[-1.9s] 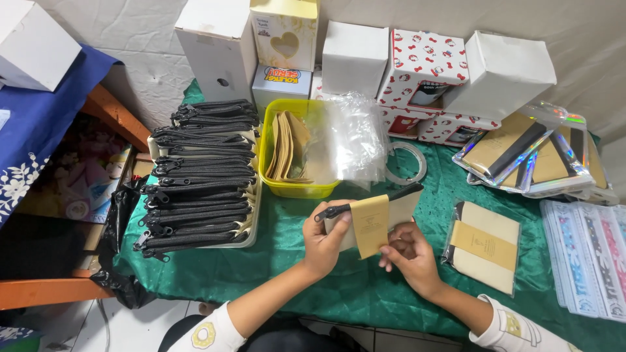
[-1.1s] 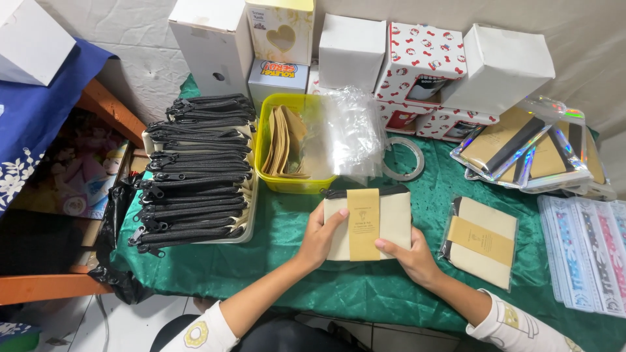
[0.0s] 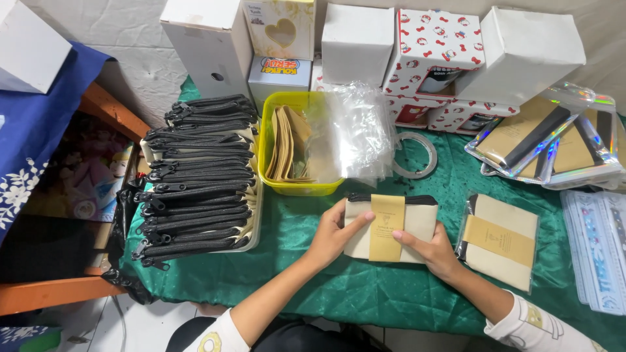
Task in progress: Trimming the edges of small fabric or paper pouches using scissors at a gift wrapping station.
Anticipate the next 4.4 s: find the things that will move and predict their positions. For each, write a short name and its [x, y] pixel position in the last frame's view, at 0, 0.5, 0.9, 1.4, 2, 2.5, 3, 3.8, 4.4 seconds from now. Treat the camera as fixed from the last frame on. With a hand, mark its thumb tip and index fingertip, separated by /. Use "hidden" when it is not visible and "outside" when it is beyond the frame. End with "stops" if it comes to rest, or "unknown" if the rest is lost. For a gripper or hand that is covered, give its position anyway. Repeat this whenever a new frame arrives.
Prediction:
cream zipper pouch with kraft paper band: [388, 229] [388, 231] [386, 250] [388, 251] [383, 246] [384, 246] [393, 250] [382, 239] [393, 235]
clear plastic sleeve bag: hidden hidden hidden hidden [353, 154] [357, 164] [323, 233] [309, 295] [323, 307]
left hand: [376, 214]/[371, 210] [385, 233]/[374, 202] [381, 243]/[379, 220] [380, 245]/[381, 223] [355, 197]/[359, 188] [361, 206]/[374, 207] [406, 263]/[402, 234] [368, 262]/[369, 288] [376, 258]/[372, 257]
right hand: [385, 231]/[396, 222] [393, 225]/[398, 215] [392, 228]/[391, 207] [394, 226]/[394, 205] [398, 219]/[399, 213] [418, 235]/[407, 221] [399, 238]/[388, 228] [402, 221]/[402, 204] [418, 210]/[419, 196]

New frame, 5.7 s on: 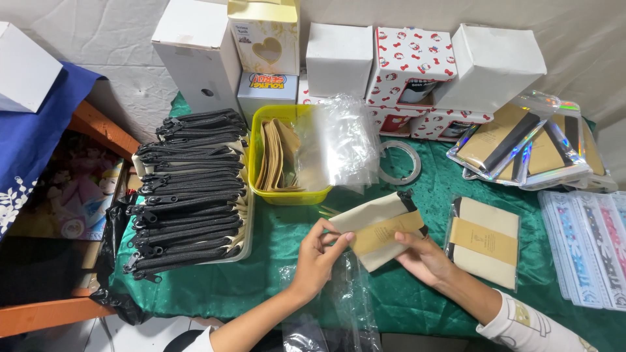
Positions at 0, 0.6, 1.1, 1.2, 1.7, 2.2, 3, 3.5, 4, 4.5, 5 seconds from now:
cream zipper pouch with kraft paper band: [380, 232] [384, 219] [399, 213] [397, 214] [394, 227] [387, 255] [383, 279] [374, 261] stops
clear plastic sleeve bag: [331, 303] [346, 300] [322, 289] [325, 288] [329, 279] [325, 285] [323, 301] [315, 265] [320, 266] [328, 266] [327, 267]
left hand: [349, 236]/[335, 240] [353, 234]/[345, 219] [353, 243]/[346, 235] [345, 235]/[338, 232] [338, 226]/[332, 212] [342, 237]/[341, 218] [363, 259]/[365, 253] [329, 221]/[335, 205] [328, 245]/[332, 214] [332, 245]/[333, 215] [334, 245]/[342, 229]
right hand: [397, 235]/[384, 215] [392, 229]/[386, 210] [398, 220]/[400, 203] [397, 220]/[397, 203] [397, 231]/[391, 211] [390, 263]/[387, 242] [386, 266]/[387, 260] [371, 251]/[374, 251] [367, 253]/[373, 246] [373, 250]/[379, 236] [366, 250]/[375, 243]

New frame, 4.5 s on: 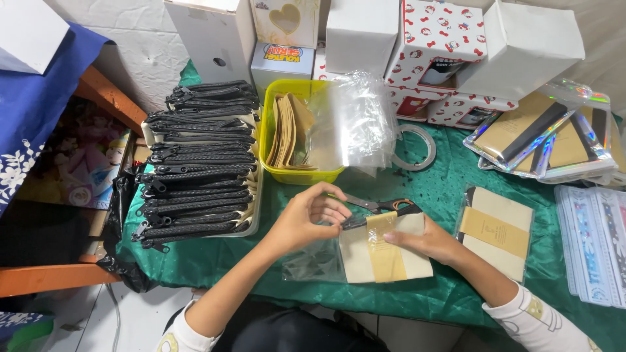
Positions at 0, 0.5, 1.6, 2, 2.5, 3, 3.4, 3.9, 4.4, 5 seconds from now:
cream zipper pouch with kraft paper band: [384, 246] [384, 248] [391, 234] [388, 254] [386, 244] [382, 247] [380, 250] [369, 237] [371, 238] [374, 265]
clear plastic sleeve bag: [337, 250] [338, 252] [348, 231] [350, 260] [353, 245] [351, 252] [351, 258] [350, 249] [356, 248] [368, 270]
left hand: [344, 229]/[346, 199] [345, 230]/[354, 214] [382, 249]/[391, 233] [383, 244]/[393, 231] [379, 226]/[393, 219] [371, 217]/[386, 214] [364, 211]/[384, 211] [355, 203]/[378, 207] [348, 193]/[375, 199] [371, 224]/[382, 199]
right hand: [382, 237]/[389, 223] [376, 236]/[385, 230] [394, 226]/[391, 217] [388, 244]/[384, 233] [398, 227]/[391, 222] [400, 223]/[396, 227] [385, 235]/[388, 217] [396, 226]/[398, 223] [403, 220]/[404, 220] [394, 222]/[393, 219]

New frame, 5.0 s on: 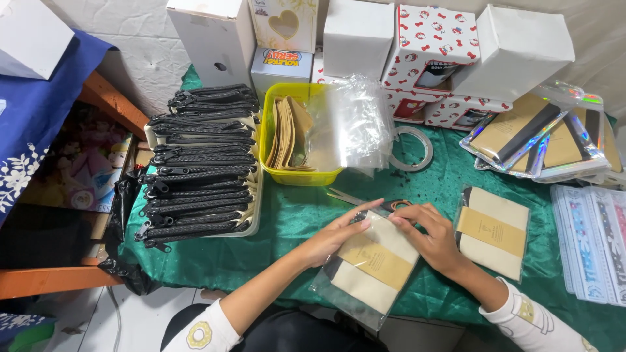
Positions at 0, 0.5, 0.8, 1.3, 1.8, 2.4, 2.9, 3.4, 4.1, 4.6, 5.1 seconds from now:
cream zipper pouch with kraft paper band: [373, 262] [366, 258] [363, 242] [388, 236] [387, 239] [383, 255] [376, 252] [372, 251] [506, 228] [500, 225] [500, 225]
clear plastic sleeve bag: [367, 267] [366, 255] [364, 236] [388, 235] [387, 235] [383, 255] [376, 252] [372, 251] [506, 228] [500, 225] [500, 225]
left hand: [370, 222]/[380, 198] [353, 196]/[375, 202] [335, 187]/[360, 182] [354, 241]/[361, 239] [363, 246]/[361, 227] [364, 272]/[354, 263] [371, 265]/[362, 261] [347, 238]/[331, 253] [370, 250]/[362, 245] [370, 250]/[364, 249] [369, 252]/[364, 250]
right hand: [392, 220]/[391, 217] [412, 217]/[413, 215] [399, 235]/[427, 198] [425, 246]/[428, 242] [407, 249]/[419, 235] [402, 283]/[415, 270] [392, 272]/[385, 263] [402, 271]/[419, 277] [536, 213]/[577, 203] unknown

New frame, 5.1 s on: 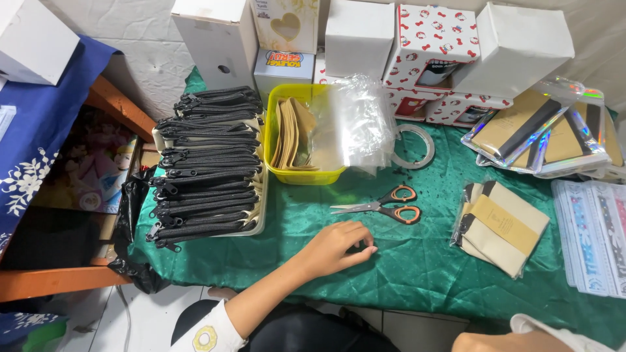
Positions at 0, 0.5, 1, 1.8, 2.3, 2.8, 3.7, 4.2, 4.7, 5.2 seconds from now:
cream pouch with black zipper: [204, 236] [205, 237] [289, 245] [378, 197] [370, 196] [367, 196] [379, 202] [383, 204] [363, 242] [361, 257]
left hand: [373, 250]/[368, 248] [367, 254]/[361, 245] [366, 238]/[360, 239] [356, 226]/[359, 226] [367, 229]/[371, 228] [362, 225]/[361, 229] [340, 215]/[332, 198] [343, 212]/[345, 198] [336, 211]/[337, 202] [346, 207]/[349, 203]
right hand: outside [244, 235]/[249, 233] [349, 216]/[327, 213] [391, 228]/[395, 215] [375, 236]/[375, 233] [378, 232]/[380, 232] [423, 215]/[424, 223] [407, 237]/[407, 236] [413, 231]/[422, 247] [397, 206]/[393, 196]

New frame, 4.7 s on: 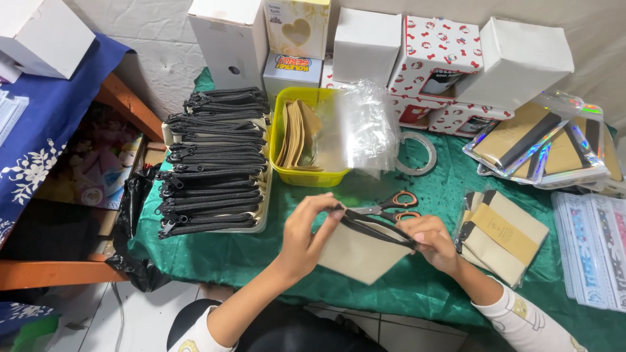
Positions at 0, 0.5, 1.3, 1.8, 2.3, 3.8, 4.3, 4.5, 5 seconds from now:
cream pouch with black zipper: [364, 244] [361, 260] [361, 270] [369, 270] [385, 263] [380, 268] stops
scissors with orange and black handles: [379, 209] [374, 199] [383, 201] [367, 213] [394, 201] [366, 211] [369, 214] stops
left hand: [339, 211]/[340, 203] [349, 210]/[351, 206] [353, 221]/[351, 225] [347, 215]/[349, 214] [372, 213]/[370, 214] [366, 215]/[359, 221] stops
right hand: [414, 236]/[422, 253] [398, 211]/[395, 202] [417, 234]/[419, 235] [390, 253]/[376, 245] [392, 249]/[398, 251] [399, 264]/[404, 268] [404, 261]/[385, 261] stops

